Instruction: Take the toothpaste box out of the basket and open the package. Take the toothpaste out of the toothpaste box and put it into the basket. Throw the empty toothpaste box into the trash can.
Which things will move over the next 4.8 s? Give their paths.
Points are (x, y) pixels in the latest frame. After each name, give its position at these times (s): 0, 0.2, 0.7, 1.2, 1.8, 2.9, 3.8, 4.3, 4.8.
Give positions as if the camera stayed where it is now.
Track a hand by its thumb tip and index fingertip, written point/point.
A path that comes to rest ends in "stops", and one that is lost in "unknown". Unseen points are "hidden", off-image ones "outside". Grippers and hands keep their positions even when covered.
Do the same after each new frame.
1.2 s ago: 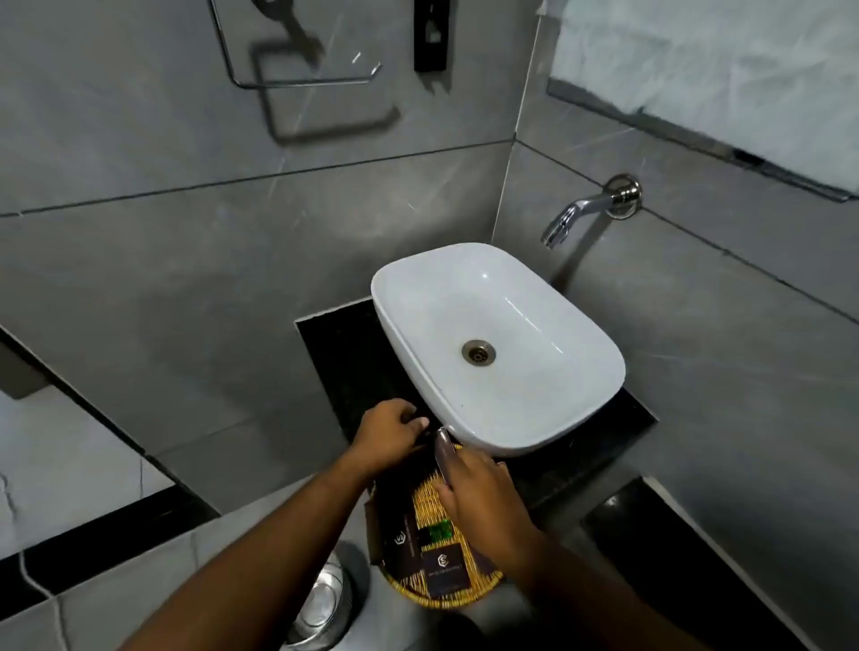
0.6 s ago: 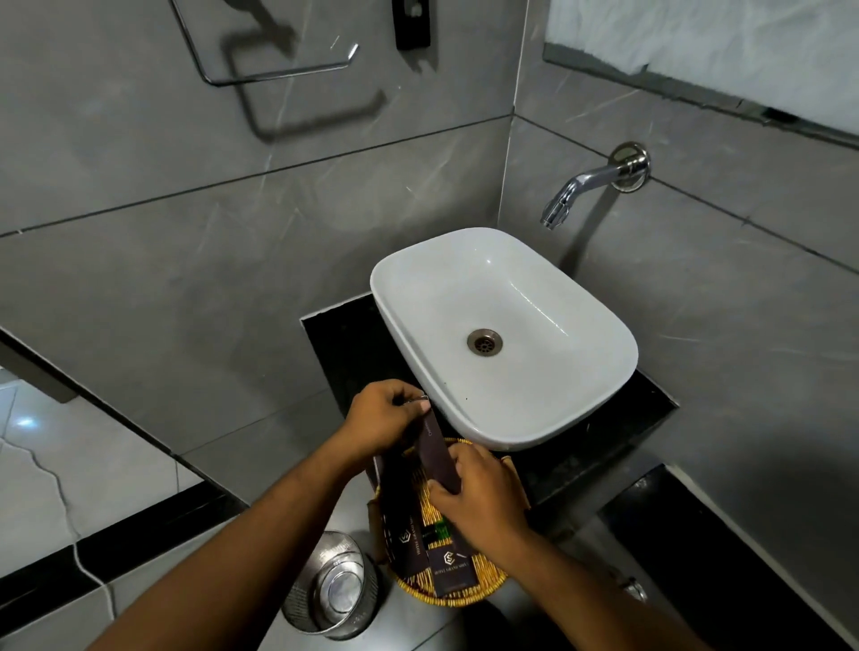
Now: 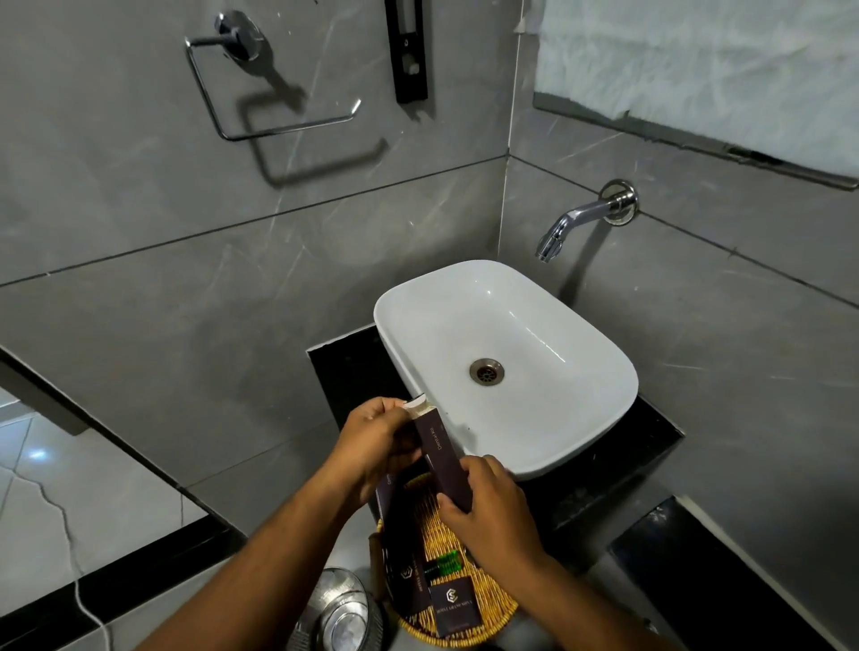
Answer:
long dark brown toothpaste box: (442, 456) (441, 456) (441, 505) (391, 509) (367, 407) (322, 521) (326, 521) (319, 501) (315, 570)
white toothbrush: hidden hidden hidden hidden hidden (477, 562) (461, 549) stops
small toothpaste tube: hidden hidden hidden hidden hidden (455, 531) (482, 548) hidden hidden
left hand: (414, 411)/(416, 414) (431, 430)/(430, 439) (448, 429)/(465, 424) (436, 466)/(439, 448) (420, 427)/(423, 416) (361, 483)/(362, 466) (336, 467)/(338, 460) (322, 477)/(319, 469) (312, 565)/(307, 563)
right hand: (435, 491)/(454, 461) (432, 487)/(449, 454) (463, 391)/(463, 389) (456, 408)/(447, 401) (452, 424)/(427, 420) (436, 488)/(435, 491) (455, 517)/(457, 512) (438, 520)/(446, 504) (434, 516)/(437, 500)

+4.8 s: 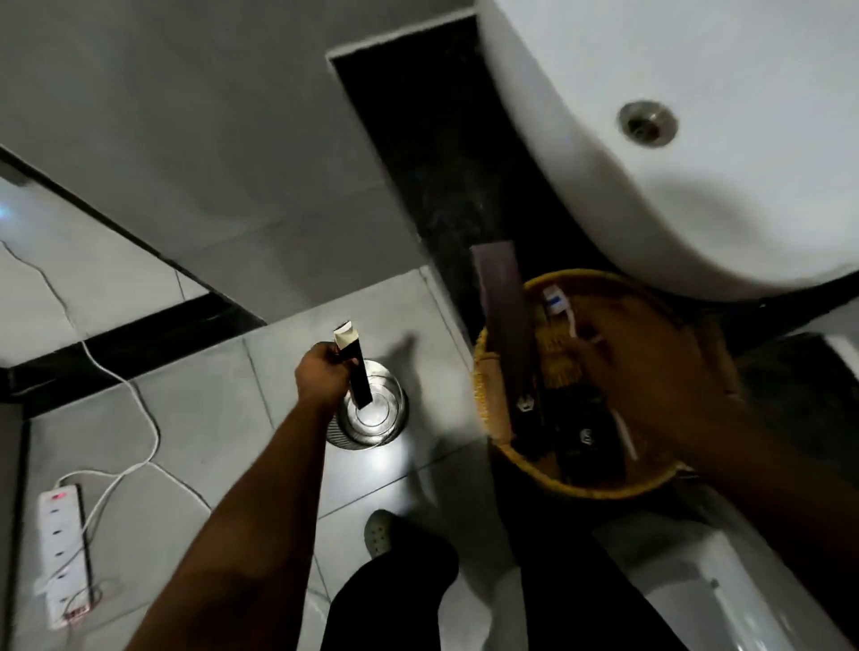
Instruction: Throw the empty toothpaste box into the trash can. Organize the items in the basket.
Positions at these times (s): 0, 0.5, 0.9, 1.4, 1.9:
long dark brown toothpaste box: (354, 366) (362, 406) (377, 396) stops
white toothbrush: (593, 373) (593, 373) (593, 373) (600, 352) (593, 367)
left hand: (357, 365)/(348, 361) (359, 383)/(348, 377) (505, 308)/(528, 310) (580, 311)/(565, 322) (588, 305)/(570, 308)
right hand: (568, 334)/(565, 311) (569, 329)/(566, 319) (616, 352)/(602, 335) (655, 366)/(629, 365) (653, 403)/(626, 402)

